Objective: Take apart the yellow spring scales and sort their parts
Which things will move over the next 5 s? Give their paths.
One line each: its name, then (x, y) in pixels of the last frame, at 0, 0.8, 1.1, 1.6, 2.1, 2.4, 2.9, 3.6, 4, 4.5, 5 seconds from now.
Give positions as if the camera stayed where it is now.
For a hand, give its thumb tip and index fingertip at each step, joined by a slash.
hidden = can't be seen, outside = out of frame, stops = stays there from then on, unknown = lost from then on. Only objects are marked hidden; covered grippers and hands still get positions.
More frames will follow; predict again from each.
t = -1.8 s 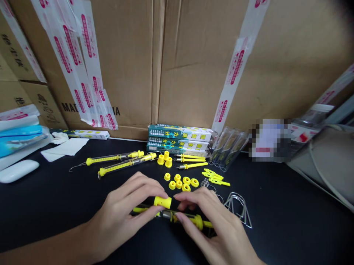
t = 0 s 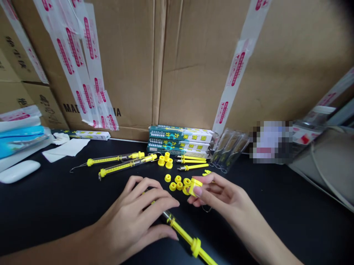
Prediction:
yellow flanged top cap: (195, 188) (191, 194) (189, 196) (188, 200) (190, 198) (188, 199) (187, 193) (190, 190) (189, 191) (187, 194) (190, 190)
left hand: (178, 231)/(179, 205) (175, 201)/(186, 202) (177, 203)/(185, 205) (179, 205)/(182, 207) (177, 202)/(182, 203) (182, 205)/(181, 205) (180, 208)/(178, 206) (177, 205)/(187, 197) (176, 200)/(186, 201) (176, 201)/(177, 201) (176, 201)/(186, 200)
right hand: (193, 187)/(195, 185) (193, 192)/(198, 200) (191, 193)/(195, 199) (190, 201)/(197, 206) (193, 197)/(195, 199) (189, 205)/(195, 208) (188, 192)/(192, 195) (196, 189)/(196, 190) (194, 191)/(196, 193) (192, 199)/(191, 204) (189, 199)/(198, 200)

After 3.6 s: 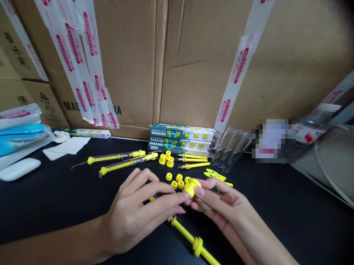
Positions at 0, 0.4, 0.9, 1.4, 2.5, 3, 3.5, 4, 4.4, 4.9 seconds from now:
yellow flanged top cap: (192, 188) (191, 190) (188, 192) (192, 188) (214, 195) (212, 223) (237, 182) (234, 184) (234, 174) (207, 171)
small metal spring: hidden hidden hidden hidden (182, 205) (180, 212) (213, 180) (213, 187) hidden hidden
left hand: (179, 203)/(189, 195) (177, 199)/(188, 200) (177, 199)/(179, 200) (178, 200)/(188, 199) (176, 210)/(183, 211) (170, 210)/(177, 219) (182, 213)/(179, 209) (185, 220)/(180, 214) (188, 234)/(180, 219) (188, 250)/(185, 224)
right hand: (198, 187)/(198, 188) (197, 190)/(198, 191) (194, 197)/(193, 203) (191, 198)/(200, 199) (206, 199)/(209, 202) (183, 215)/(184, 215) (217, 179)/(213, 179) (217, 186)/(215, 181) (215, 172)/(216, 171) (201, 171)/(203, 168)

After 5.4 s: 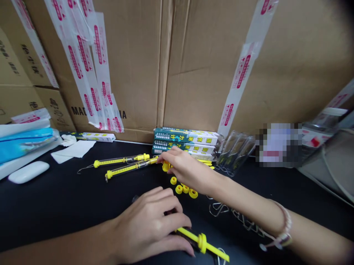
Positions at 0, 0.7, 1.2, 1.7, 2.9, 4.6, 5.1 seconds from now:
clear plastic scale tube: (177, 230) (180, 212) (184, 208) (184, 214) (195, 180) hidden (251, 162)
yellow rod with spring: (194, 238) (189, 213) (200, 217) (196, 222) (191, 206) (184, 200) (189, 204)
flat yellow slotted hanger: hidden hidden (162, 196) (163, 202) (190, 162) (191, 199) (199, 213)
metal wire hook: (221, 255) hidden hidden hidden (191, 260) (174, 237) (173, 239)
yellow ring end cap: (202, 243) (198, 216) (222, 232) hidden (191, 228) (181, 210) (182, 212)
left hand: (196, 256)/(191, 228) (186, 217)/(188, 204) (184, 223)/(168, 200) (161, 174)/(161, 199) (205, 244)/(207, 211) (200, 219)/(189, 220) (196, 221)/(190, 223)
right hand: (173, 167)/(159, 166) (185, 219)/(179, 213) unknown

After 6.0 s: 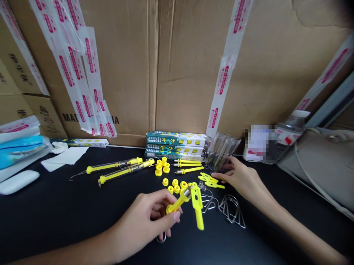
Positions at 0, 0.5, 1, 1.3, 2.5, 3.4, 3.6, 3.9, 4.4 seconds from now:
yellow rod with spring: (179, 202) (180, 193) (174, 201) (190, 192) (169, 196) (149, 186) (149, 188) (152, 190) (152, 189)
flat yellow slotted hanger: (197, 204) (204, 183) (202, 191) (213, 181) (193, 200) (148, 159) (147, 158) (139, 163) (138, 172)
metal wire hook: (161, 236) (157, 237) (153, 232) (148, 223) (132, 192) (152, 206) (157, 209) (166, 215) (165, 218)
yellow ring end cap: (170, 211) (171, 205) (168, 205) (171, 207) hidden (151, 194) (151, 194) (157, 201) (159, 215)
left hand: (184, 214)/(177, 217) (180, 200)/(177, 211) (170, 180)/(177, 196) (176, 191)/(180, 205) (158, 205)/(173, 200) (159, 176)/(155, 183) (159, 177)/(154, 186) (164, 184)/(158, 187) (168, 188)/(165, 183)

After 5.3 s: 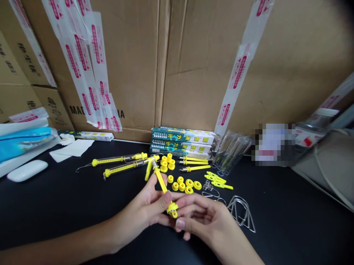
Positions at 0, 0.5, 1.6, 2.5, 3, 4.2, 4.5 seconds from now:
yellow rod with spring: (163, 185) (166, 184) (172, 204) (181, 217) (180, 232) (178, 224) (172, 194)
flat yellow slotted hanger: (149, 169) (153, 167) (135, 196) (139, 195) (137, 195) (129, 196) (139, 189)
metal wire hook: (173, 213) (178, 211) (177, 212) (185, 225) (183, 235) (198, 181) (212, 194)
yellow ring end cap: (172, 209) (175, 207) (176, 203) hidden hidden hidden hidden
left hand: (179, 190)/(173, 181) (181, 189)/(176, 190) (194, 229)/(175, 217) (192, 233)/(177, 237) (194, 251)/(174, 252) (175, 220)/(176, 230) (163, 201)/(185, 197)
right hand: (172, 222)/(175, 214) (173, 220)/(175, 221) (181, 216)/(182, 213) (186, 204)/(189, 217) (183, 213)/(188, 228) (196, 193)/(202, 201) (216, 195)/(220, 201)

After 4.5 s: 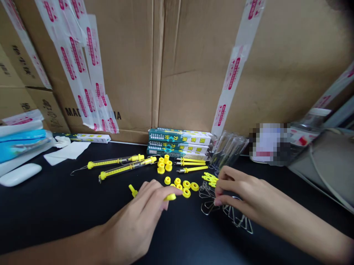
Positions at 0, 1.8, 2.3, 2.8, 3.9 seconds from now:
yellow rod with spring: (168, 197) hidden hidden (165, 221) (168, 205)
flat yellow slotted hanger: (133, 191) hidden hidden (191, 250) (194, 210)
yellow ring end cap: hidden (171, 210) (184, 207) (185, 201) (185, 201)
left hand: (158, 203)/(180, 198) (173, 214)/(183, 211) (179, 224)/(185, 208) (165, 191)/(185, 238) (176, 212)/(174, 204)

